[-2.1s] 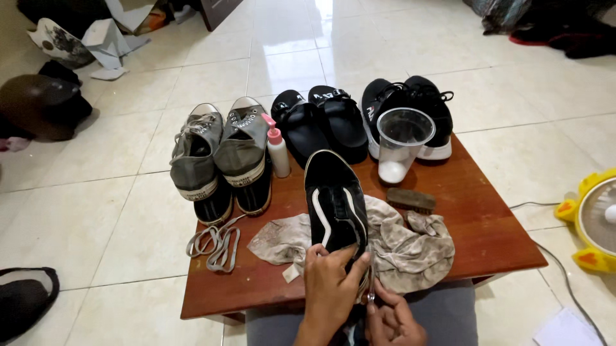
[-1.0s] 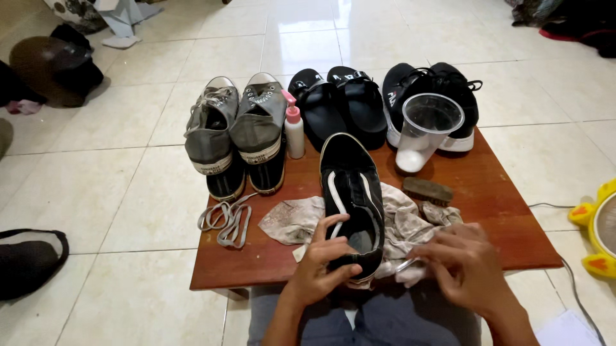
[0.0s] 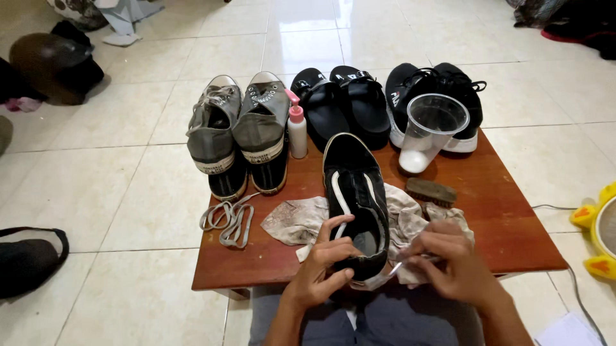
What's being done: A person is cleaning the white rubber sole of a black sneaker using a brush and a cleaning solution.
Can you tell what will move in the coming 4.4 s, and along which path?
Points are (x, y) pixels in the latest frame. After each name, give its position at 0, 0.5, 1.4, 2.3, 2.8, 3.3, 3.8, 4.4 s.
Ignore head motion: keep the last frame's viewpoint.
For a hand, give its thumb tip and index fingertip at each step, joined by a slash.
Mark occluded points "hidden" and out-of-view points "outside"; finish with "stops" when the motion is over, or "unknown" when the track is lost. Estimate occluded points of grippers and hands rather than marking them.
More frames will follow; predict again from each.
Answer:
black sneaker with white side stripe: (356, 208) (357, 205) (362, 205) (359, 206) (361, 205) (364, 205) (365, 206) (369, 209)
clear-handled toothbrush: (392, 272) (404, 267) (392, 279) (391, 277) (400, 276) (405, 282) (403, 291) (399, 289)
left hand: (354, 269)/(364, 263) (357, 267)/(365, 263) (368, 261)/(375, 256) (367, 267)/(375, 253) (367, 267)/(375, 253) (373, 263)/(380, 250) (355, 265)/(374, 241) (355, 259)/(373, 239)
right hand: (406, 259)/(405, 260) (416, 258)/(415, 258) (414, 270)/(411, 271) (409, 267)/(411, 269) (419, 265)/(417, 269) (425, 274)/(424, 274) (425, 292)/(425, 289) (407, 296)/(413, 300)

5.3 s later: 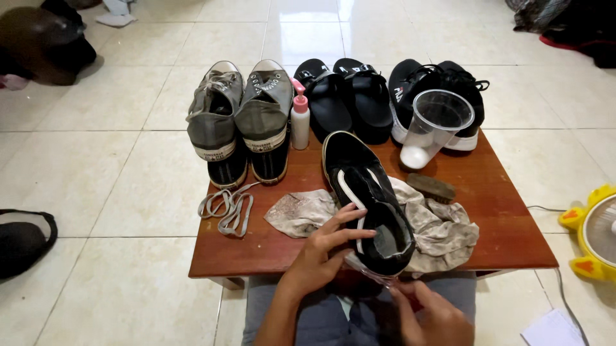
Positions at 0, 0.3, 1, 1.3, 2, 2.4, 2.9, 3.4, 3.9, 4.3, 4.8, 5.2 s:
black sneaker with white side stripe: (369, 204) (368, 205) (366, 202) (366, 202) (364, 196) (378, 193) stops
clear-handled toothbrush: (393, 284) (405, 296) (369, 275) (354, 270) (330, 263) (350, 265) (361, 254) (361, 264) (362, 265) (359, 250) (358, 247) (354, 227)
left hand: (349, 247)/(372, 234) (349, 250)/(372, 234) (367, 274)/(358, 275) (358, 269)/(352, 274) (332, 268)/(336, 255) (349, 279)/(350, 245) (360, 276)/(365, 245) (361, 280)/(360, 249) (360, 284)/(362, 251) (360, 271)/(360, 235) (362, 265)/(362, 227) (355, 246)/(357, 211)
right hand: (397, 290)/(402, 292) (421, 304)/(416, 305) (380, 287)/(375, 286) (362, 284)/(360, 282) (356, 252)/(374, 251) (376, 243)/(383, 240) (380, 245)/(380, 245) stops

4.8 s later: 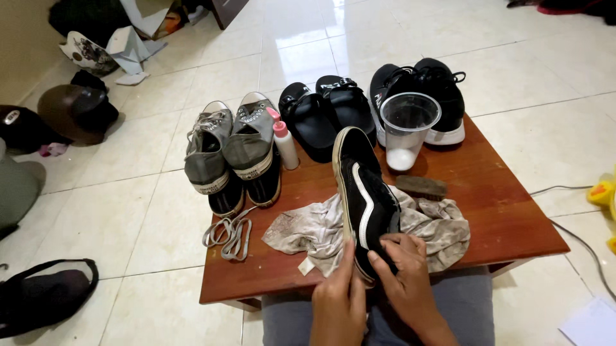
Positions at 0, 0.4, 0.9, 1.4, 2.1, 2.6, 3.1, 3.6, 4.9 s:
clear-handled toothbrush: (349, 258) (344, 239) (348, 239) (344, 226) (366, 155) (406, 106) (416, 123) (416, 133) (376, 115)
left hand: (355, 275)/(351, 238) (348, 257)/(346, 223) (350, 258)/(349, 223) (348, 242)/(348, 210) (370, 189)/(376, 134) (376, 97)/(392, 105) (397, 100)/(414, 103) (406, 109)/(419, 115) (362, 120)/(366, 118)

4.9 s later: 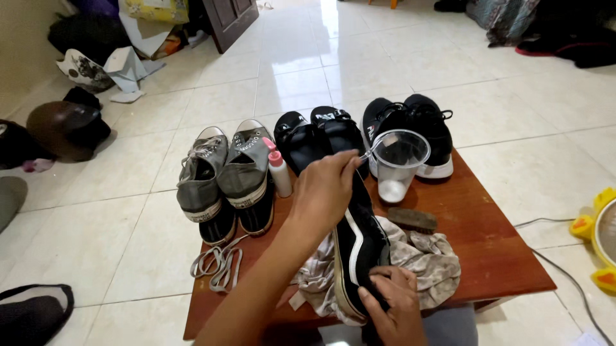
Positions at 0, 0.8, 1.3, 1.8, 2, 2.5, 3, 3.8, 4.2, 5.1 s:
clear-handled toothbrush: (367, 155) (314, 267) (332, 294) (336, 295) (336, 308) (336, 300) (336, 294) (335, 235) (334, 259) (334, 228)
left hand: (354, 160)/(357, 156) (310, 303)/(316, 285) (322, 345)/(329, 301) (337, 338)/(336, 305) (373, 331)/(350, 299) outside/(337, 307) (335, 343)/(335, 298) (339, 286)/(327, 233) (340, 309)/(329, 256) (338, 277)/(327, 223)

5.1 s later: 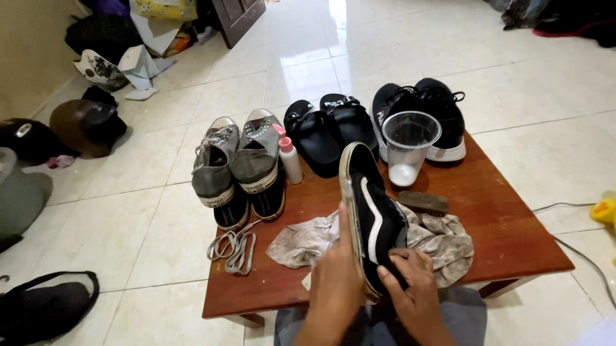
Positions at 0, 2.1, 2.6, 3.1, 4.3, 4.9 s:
black sneaker with white side stripe: (373, 219) hidden hidden (363, 220) (359, 221) (357, 222)
clear-handled toothbrush: (346, 210) (350, 169) (343, 165) (327, 175) (327, 182) (326, 174)
left hand: (351, 257)/(339, 204) (353, 216)/(346, 169) (347, 206)/(341, 162) (329, 210)/(324, 172) (323, 229)/(323, 181) (317, 220)/(321, 172)

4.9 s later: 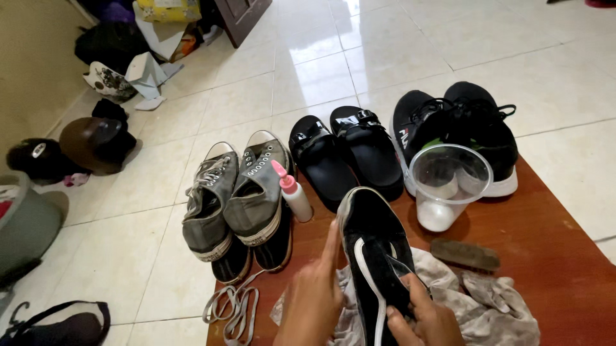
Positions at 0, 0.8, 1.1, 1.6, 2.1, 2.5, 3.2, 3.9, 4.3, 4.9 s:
black sneaker with white side stripe: (378, 275) (382, 275) (378, 277) (401, 275) (401, 277) (403, 279) (397, 281) (394, 282) stops
clear-handled toothbrush: (339, 221) (348, 201) (333, 219) (343, 251) (353, 266) (362, 280) (370, 295) (355, 246) hidden hidden
left hand: (330, 280)/(333, 218) (335, 241)/(351, 193) (320, 270)/(330, 216) (338, 303)/(337, 247) unknown
right hand: (390, 308)/(393, 286) (393, 308)/(396, 279) (388, 310)/(392, 285) (425, 302)/(426, 264) (425, 299)/(422, 263) (427, 300)/(423, 263) (419, 303)/(418, 279) (415, 304)/(417, 277) (410, 305)/(413, 270) (411, 305)/(409, 272)

